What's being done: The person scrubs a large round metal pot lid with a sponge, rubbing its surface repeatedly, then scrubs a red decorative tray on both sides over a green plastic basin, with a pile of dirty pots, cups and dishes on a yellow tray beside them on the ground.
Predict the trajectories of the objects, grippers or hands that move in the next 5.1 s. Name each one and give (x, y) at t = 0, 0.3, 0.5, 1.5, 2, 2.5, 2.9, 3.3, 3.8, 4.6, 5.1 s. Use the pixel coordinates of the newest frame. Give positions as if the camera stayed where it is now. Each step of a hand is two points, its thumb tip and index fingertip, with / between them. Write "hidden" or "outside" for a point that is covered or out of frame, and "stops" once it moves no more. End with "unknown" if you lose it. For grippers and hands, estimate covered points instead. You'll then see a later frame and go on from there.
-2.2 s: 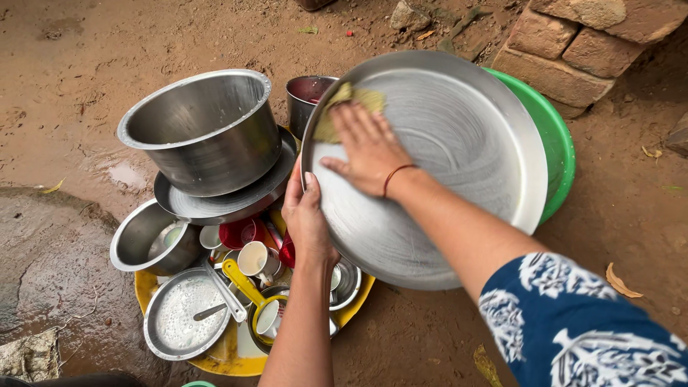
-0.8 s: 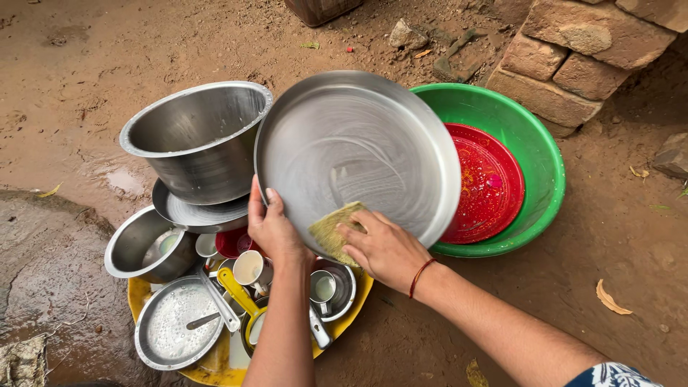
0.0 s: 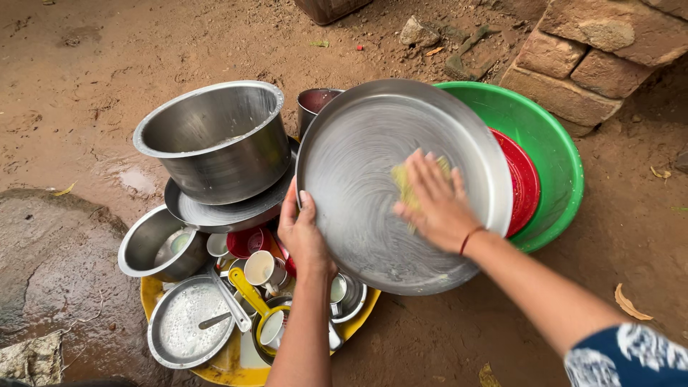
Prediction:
large round steel lid: (403, 187) (402, 189) (415, 197) (360, 169) (380, 178) (387, 176) (481, 172) (449, 156) (438, 163) stops
yellow-green scrub sponge: (417, 185) (346, 220) (340, 170) (387, 234) (390, 231) hidden hidden hidden (427, 109) (444, 83) (454, 67)
left hand: (305, 191)/(299, 175) (303, 195)/(298, 181) (317, 191)/(310, 174) (280, 185)/(260, 175) (283, 176)/(264, 179) (401, 185)/(365, 139) (427, 193)/(393, 158) (430, 156)/(399, 119) (430, 161)/(397, 128) (410, 177)/(370, 165) (414, 172)/(374, 159)
right hand: (394, 206)/(410, 155) (339, 260)/(325, 211) (327, 202)/(321, 159) (390, 239)/(393, 216) (384, 263)/(388, 231) (444, 211)/(427, 183) (432, 98)/(451, 101) (413, 79)/(414, 69) (405, 54)/(397, 57) (447, 49)/(446, 75) (494, 7)/(468, 15)

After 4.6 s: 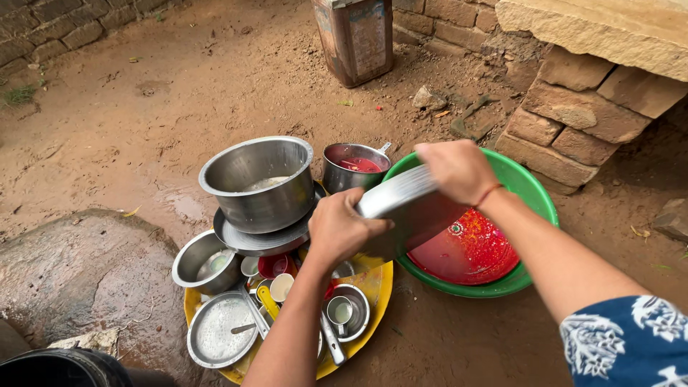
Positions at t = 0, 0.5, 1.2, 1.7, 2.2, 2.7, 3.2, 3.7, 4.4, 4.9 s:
large round steel lid: (409, 215) (409, 215) (406, 227) (405, 213) (401, 221) (397, 219) (396, 218) (394, 220) (406, 226) (399, 232)
yellow-green scrub sponge: (414, 169) (421, 159) (447, 179) (447, 190) (451, 170) (456, 163) (454, 163) (450, 160) (486, 165) (454, 168)
left hand: (390, 226)/(366, 216) (394, 222)/(370, 212) (397, 220)/(385, 206) (383, 233)/(367, 220) (385, 230)/(363, 217) (385, 225)/(368, 212) (381, 226)/(365, 211) (378, 226)/(362, 214) (394, 228)/(370, 214) (391, 226)/(362, 217)
right hand: (417, 148)/(420, 160) (442, 129)/(430, 128) (371, 181)/(387, 195) (418, 148)/(431, 168) (372, 167)/(385, 183) (377, 156)/(392, 172) (374, 157)/(392, 172) (370, 150)/(381, 166) (401, 146)/(419, 164) (370, 159)/(386, 177)

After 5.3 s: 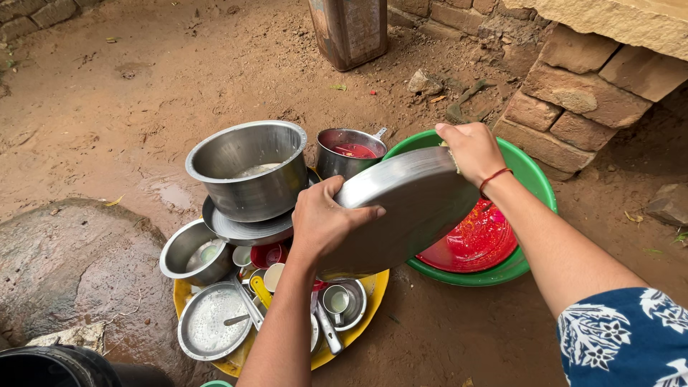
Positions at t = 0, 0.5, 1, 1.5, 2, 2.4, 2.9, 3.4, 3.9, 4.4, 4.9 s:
large round steel lid: (400, 213) (396, 223) (397, 215) (416, 219) (401, 225) (399, 217) (400, 217) (392, 219) (397, 221) (392, 230) (389, 228)
yellow-green scrub sponge: (453, 157) (439, 154) (456, 171) (486, 149) (467, 150) (459, 169) (479, 150) (476, 164) (460, 161) (376, 210) (389, 164)
left hand: (378, 214)/(349, 207) (385, 209)/(362, 195) (371, 218)/(344, 207) (406, 213)/(375, 193) (402, 208)/(367, 200) (382, 212)/(350, 204) (402, 207)/(369, 194) (359, 205)/(336, 203) (321, 179)/(336, 203) (305, 218)/(329, 218) (307, 216)/(330, 219)
right hand: (435, 121)/(448, 151) (349, 158)/(374, 171) (439, 132)/(458, 159) (393, 141)/(410, 156) (379, 140)/(393, 157) (439, 130)/(455, 161) (391, 134)/(409, 153) (472, 127)/(460, 140) (492, 123)/(471, 126) (353, 234)/(346, 205) (358, 165)/(361, 141)

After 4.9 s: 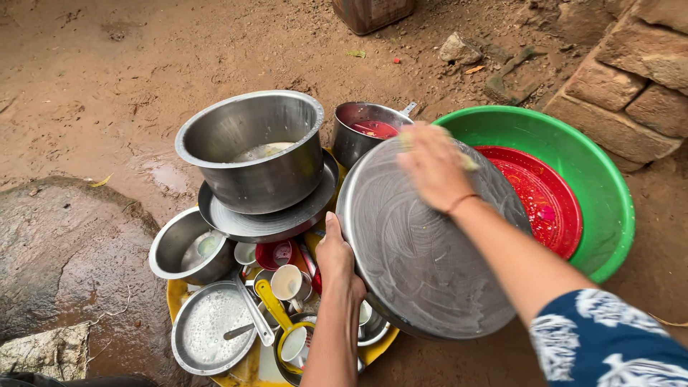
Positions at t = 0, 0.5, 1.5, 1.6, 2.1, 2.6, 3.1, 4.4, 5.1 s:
large round steel lid: (433, 234) (403, 203) (396, 168) (397, 165) (442, 122) (399, 134) (409, 126) (310, 158) (282, 189)
yellow-green scrub sponge: (439, 151) (405, 189) hidden hidden (591, 98) (421, 147) (381, 160) (286, 201) (256, 221)
large steel pot: (254, 151) (254, 151) (254, 151) (254, 151) (254, 151) (246, 151) (246, 146) (174, 116) (205, 155)
left hand: (327, 215)/(356, 218) (307, 213)/(335, 206) (279, 210)/(305, 197) (280, 214)/(307, 201) (298, 191)/(287, 177) (258, 189)/(257, 151) (256, 168)/(251, 147) (110, 57)/(97, 57) (176, 116)/(179, 112)
right hand: (398, 151)/(401, 119) (377, 216)/(379, 179) (504, 160)/(484, 162) (511, 150)/(490, 150) (524, 115)/(530, 93) (411, 170)/(420, 145) (394, 164)/(393, 158) (300, 198)/(295, 198) (264, 219)/(258, 217)

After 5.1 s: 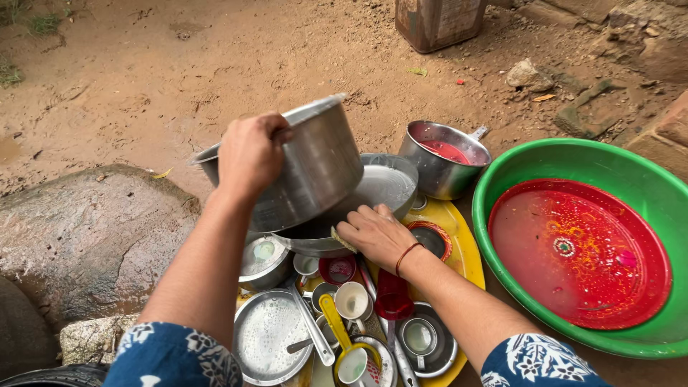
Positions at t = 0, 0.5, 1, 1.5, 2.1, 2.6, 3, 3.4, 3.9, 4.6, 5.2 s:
yellow-green scrub sponge: (343, 238) (360, 220) (399, 201) (470, 205) (581, 218) (632, 254) (650, 270) (651, 267) (680, 251) outside outside
large steel pot: (288, 163) (303, 170) (305, 160) (296, 160) stops
red decorative tray: (575, 252) (575, 252) (575, 252) (575, 252) (575, 252) (562, 252) (555, 253) (548, 249) (587, 201) (587, 186) (605, 185)
left hand: (289, 128)/(293, 124) (316, 157)/(317, 154) (330, 179)/(331, 145) (408, 192)/(405, 161) (511, 205)/(512, 199) (518, 234)/(506, 231) (515, 249)/(506, 244) (509, 221)/(502, 219) (609, 166)/(621, 149) (561, 189)/(565, 175) (558, 243)/(539, 253)
right hand: (351, 237)/(344, 234) (360, 221)/(346, 210) (398, 205)/(394, 190) (468, 184)/(461, 178) (582, 198)/(571, 200) (634, 244)/(630, 244) (663, 259)/(653, 262) (658, 260)/(653, 258) outside/(683, 243) outside outside

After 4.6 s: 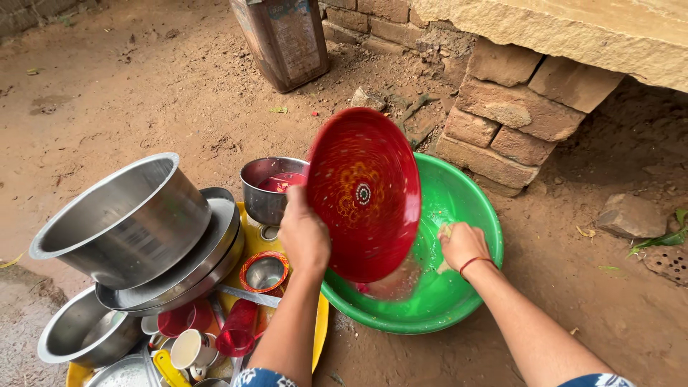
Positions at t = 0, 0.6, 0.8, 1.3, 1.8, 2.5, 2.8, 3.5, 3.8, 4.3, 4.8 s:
yellow-green scrub sponge: (444, 245) (467, 209) (449, 196) (427, 237) (442, 227) (437, 221) (459, 215) (394, 272) (384, 252) (292, 316) (257, 319)
red decorative tray: (363, 195) (398, 189) (407, 181) (384, 214) (397, 200) (393, 203) (396, 194) (297, 241) (293, 266) (281, 268) (248, 253)
left hand: (302, 208)/(305, 195) (328, 251)/(324, 262) (329, 249)/(323, 253) (319, 256)/(314, 258) (314, 258)/(307, 257) (308, 249)/(299, 241) (301, 250)/(283, 241) (208, 280)/(201, 268) (202, 286)/(196, 275) (177, 292)/(176, 280) (145, 296)/(141, 285)
right hand: (436, 232)/(442, 236) (459, 207)/(464, 209) (452, 196)/(464, 181) (442, 222)/(435, 204) (456, 220)/(450, 199) (453, 219)/(444, 192) (457, 216)/(463, 201) (371, 241)/(373, 250) (368, 234)/(378, 228) (298, 336)/(291, 320) (265, 350)/(255, 336)

